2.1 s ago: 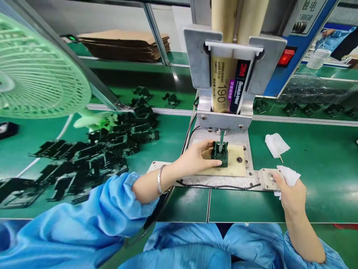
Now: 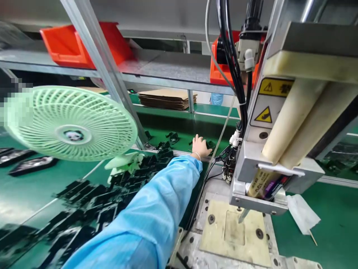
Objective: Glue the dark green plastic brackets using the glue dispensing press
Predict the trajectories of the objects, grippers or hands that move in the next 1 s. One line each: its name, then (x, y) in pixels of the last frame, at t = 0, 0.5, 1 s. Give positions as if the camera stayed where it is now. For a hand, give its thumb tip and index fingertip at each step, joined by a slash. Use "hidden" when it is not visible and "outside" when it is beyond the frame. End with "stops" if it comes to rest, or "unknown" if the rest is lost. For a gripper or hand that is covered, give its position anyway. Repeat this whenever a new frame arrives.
dark green plastic bracket: hidden (196, 138) (211, 246)
left hand: (212, 142)/(209, 137) (204, 139)/(199, 135) (214, 248)/(215, 218)

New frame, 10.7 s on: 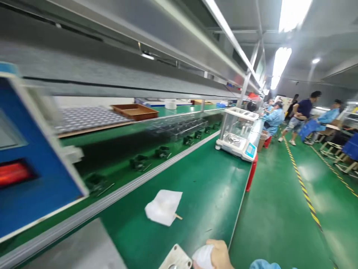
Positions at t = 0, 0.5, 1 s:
crumpled white wiping cloth: (204, 257) (201, 253) (215, 255)
right hand: (191, 263)/(195, 261) (189, 263)/outside (204, 266)/(203, 264)

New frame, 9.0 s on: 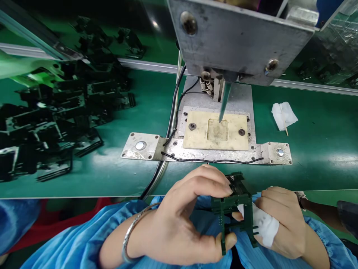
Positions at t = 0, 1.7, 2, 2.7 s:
crumpled white wiping cloth: (263, 224) (283, 154) (283, 152) (296, 164)
right hand: (255, 218)/(247, 224) (278, 149)/(273, 153) (279, 148)/(273, 154) (285, 156)/(284, 156)

